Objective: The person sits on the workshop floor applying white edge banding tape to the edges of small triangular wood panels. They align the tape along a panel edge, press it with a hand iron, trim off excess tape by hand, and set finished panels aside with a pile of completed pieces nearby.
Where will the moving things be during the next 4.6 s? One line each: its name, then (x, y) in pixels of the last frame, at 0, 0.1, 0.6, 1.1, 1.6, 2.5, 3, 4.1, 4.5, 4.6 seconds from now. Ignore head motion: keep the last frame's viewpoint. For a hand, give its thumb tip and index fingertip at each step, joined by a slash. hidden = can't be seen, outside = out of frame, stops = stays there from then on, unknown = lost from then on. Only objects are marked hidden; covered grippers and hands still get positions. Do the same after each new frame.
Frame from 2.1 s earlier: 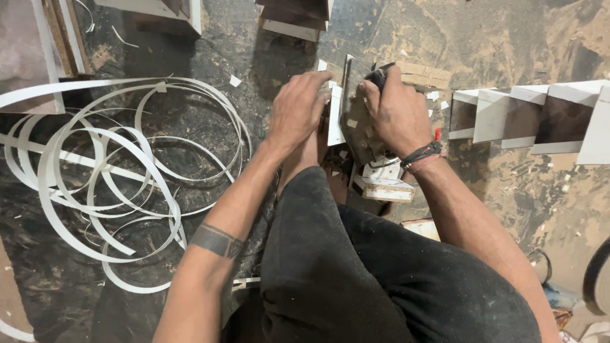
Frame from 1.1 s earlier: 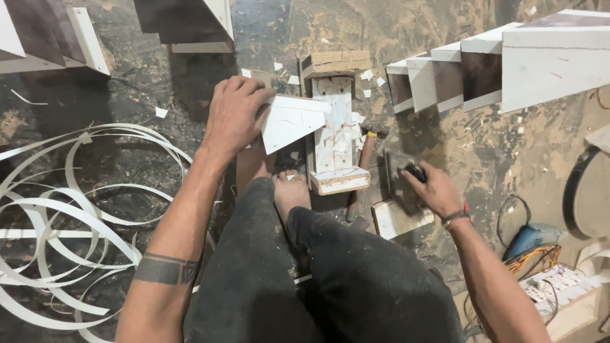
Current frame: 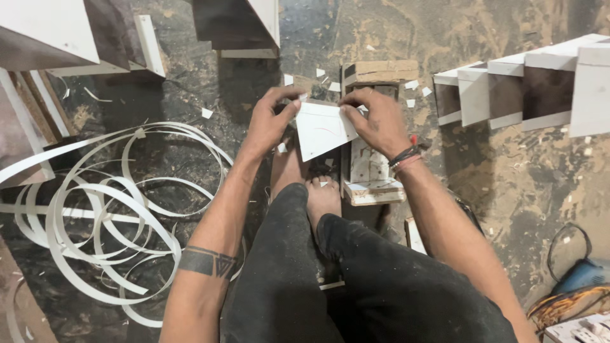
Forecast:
small triangular wood panel piece: (322, 128) (322, 129) (325, 123) (338, 127) (338, 127) (338, 139) (335, 141) (332, 137) stops
left hand: (302, 104)/(302, 89) (302, 101)/(301, 87) (303, 98)/(303, 91) (320, 123)/(334, 96) (332, 150)/(331, 108) (322, 153)/(319, 115) (322, 152)/(319, 117) (301, 187)/(304, 179) (322, 174)/(327, 160) (323, 173)/(327, 160)
right hand: (341, 108)/(341, 101) (327, 91)/(332, 96) (322, 71)/(333, 88) (344, 73)/(343, 96) (347, 71)/(343, 103) (368, 122)/(373, 123) (393, 123)/(393, 131) (340, 166)/(336, 161) (369, 144)/(372, 143) (368, 141)/(372, 139)

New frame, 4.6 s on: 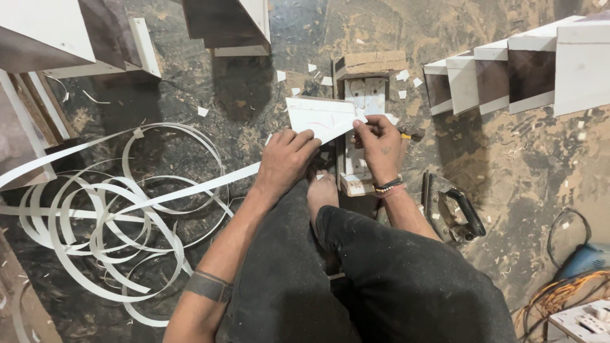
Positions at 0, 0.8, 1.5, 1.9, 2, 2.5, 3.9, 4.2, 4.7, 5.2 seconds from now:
black-handled clothes iron: (452, 209) (448, 210) (421, 184) (382, 161) (377, 156) (356, 156) (307, 177) (307, 175) (309, 174) (315, 175)
left hand: (313, 154)/(316, 141) (314, 156)/(316, 146) (311, 161)/(318, 153) (309, 160)/(317, 152) (308, 160)/(317, 152) (307, 162)/(315, 154) (293, 158)/(293, 155) (289, 158)/(288, 155) (282, 181)/(283, 170) (296, 169)/(291, 154)
right hand: (357, 123)/(362, 121) (465, 213)/(473, 210) (438, 171)/(445, 172) (393, 144)/(407, 137) (387, 141)/(403, 135) (359, 150)/(381, 141) (307, 163)/(330, 155) (307, 162)/(331, 154) (307, 163)/(332, 158) (314, 163)/(339, 155)

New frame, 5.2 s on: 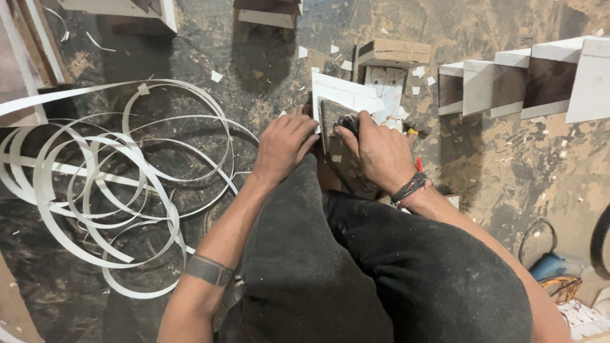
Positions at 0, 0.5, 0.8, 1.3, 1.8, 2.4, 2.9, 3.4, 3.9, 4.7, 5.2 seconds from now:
black-handled clothes iron: (343, 141) (385, 141) (409, 144) (445, 192) (464, 198) stops
left hand: (316, 139)/(312, 123) (318, 138)/(316, 129) (321, 138)/(319, 130) (334, 130)/(334, 117) (330, 121)/(318, 104) (326, 116)/(320, 109) (328, 126)/(337, 91) (331, 139)/(351, 109) (317, 136)/(319, 107) (325, 127)/(318, 119) (324, 128)/(317, 118)
right hand: (340, 131)/(364, 127) (385, 134)/(403, 126) (411, 130)/(424, 129) (446, 183)/(449, 190) (395, 121)/(405, 110) (323, 71)/(330, 51) (383, 39)/(369, 57) (377, 56)/(367, 69) (399, 82)/(389, 87) (387, 101)/(388, 105) (389, 105)/(388, 107)

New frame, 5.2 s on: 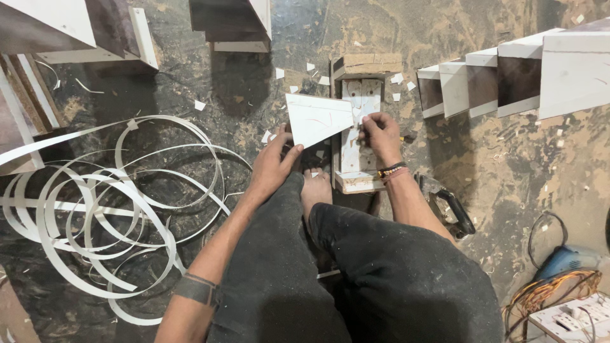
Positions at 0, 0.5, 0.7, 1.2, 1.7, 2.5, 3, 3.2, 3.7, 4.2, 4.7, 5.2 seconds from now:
black-handled clothes iron: (446, 207) (446, 207) (446, 207) (446, 207) (446, 207) (446, 207) (446, 207) (446, 207) (440, 206) (396, 161) (348, 139) (311, 128)
small triangular wood panel piece: (316, 118) (321, 121) (320, 132) (317, 129) (315, 139) (321, 136) (323, 137) (324, 137) (323, 138) (325, 137) (311, 138) (297, 152)
left hand: (299, 148)/(293, 138) (294, 134)/(295, 131) (299, 129)/(300, 120) (243, 150)/(245, 131) (288, 138)/(297, 115) (313, 118)/(317, 104) (314, 115)/(317, 108) (314, 114)/(317, 109) (312, 118)/(316, 112) (313, 116)/(317, 111) (309, 117)/(311, 107) (285, 110)/(285, 100)
right hand: (365, 118)/(365, 119) (356, 126)/(358, 120) (353, 130)/(353, 126) (352, 128)/(351, 123) (332, 138)/(327, 133) (346, 122)/(349, 110) (346, 121)/(348, 109) (379, 138)/(389, 118) (452, 209)/(456, 207) (407, 147)/(413, 139) (349, 122)/(366, 118) (308, 102)/(330, 101)

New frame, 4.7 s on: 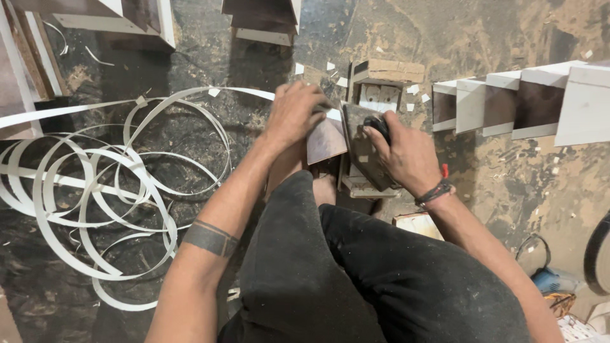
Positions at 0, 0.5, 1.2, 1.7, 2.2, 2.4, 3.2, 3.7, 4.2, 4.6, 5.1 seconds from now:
black-handled clothes iron: (367, 145) (332, 129) (320, 125) (320, 132) (321, 131) (321, 131) (337, 132) (431, 180) (453, 214) stops
small triangular wood panel piece: (326, 139) (311, 150) (311, 150) (311, 150) (311, 150) (311, 150) (314, 140) (337, 138) (340, 134) (332, 131) (330, 133)
left hand: (326, 118)/(329, 108) (303, 108)/(304, 98) (300, 99)/(296, 81) (298, 92)/(312, 77) (267, 131)/(271, 109) (268, 131)/(274, 105) (306, 108)/(305, 96) (318, 119)/(324, 104) (323, 119)/(318, 93) (321, 122)/(312, 90) (318, 119)/(313, 93)
right hand: (368, 128)/(385, 125) (332, 103)/(352, 105) (324, 101)/(348, 101) (325, 101)/(347, 100) (325, 102)/(349, 101) (325, 101)/(348, 101) (338, 107)/(362, 103) (434, 162)/(441, 158) (447, 188)/(455, 178) (349, 118)/(350, 107) (345, 117)/(348, 108)

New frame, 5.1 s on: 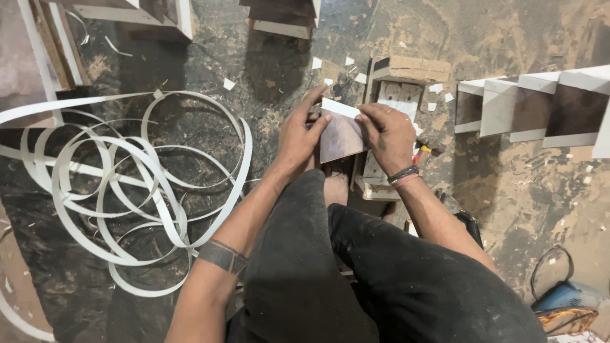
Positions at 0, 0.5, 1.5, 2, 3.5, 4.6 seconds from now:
small triangular wood panel piece: (340, 132) (343, 134) (351, 129) (349, 135) (348, 134) (352, 128)
left hand: (329, 118)/(324, 90) (330, 110)/(331, 98) (330, 98)/(330, 91) (329, 105)/(328, 99) (322, 112)/(315, 94) (345, 163)/(355, 145)
right hand: (357, 117)/(361, 107) (362, 122)/(367, 111) (381, 70)/(370, 97) (391, 123)/(387, 128) (395, 101)/(400, 103) (389, 149)/(390, 147)

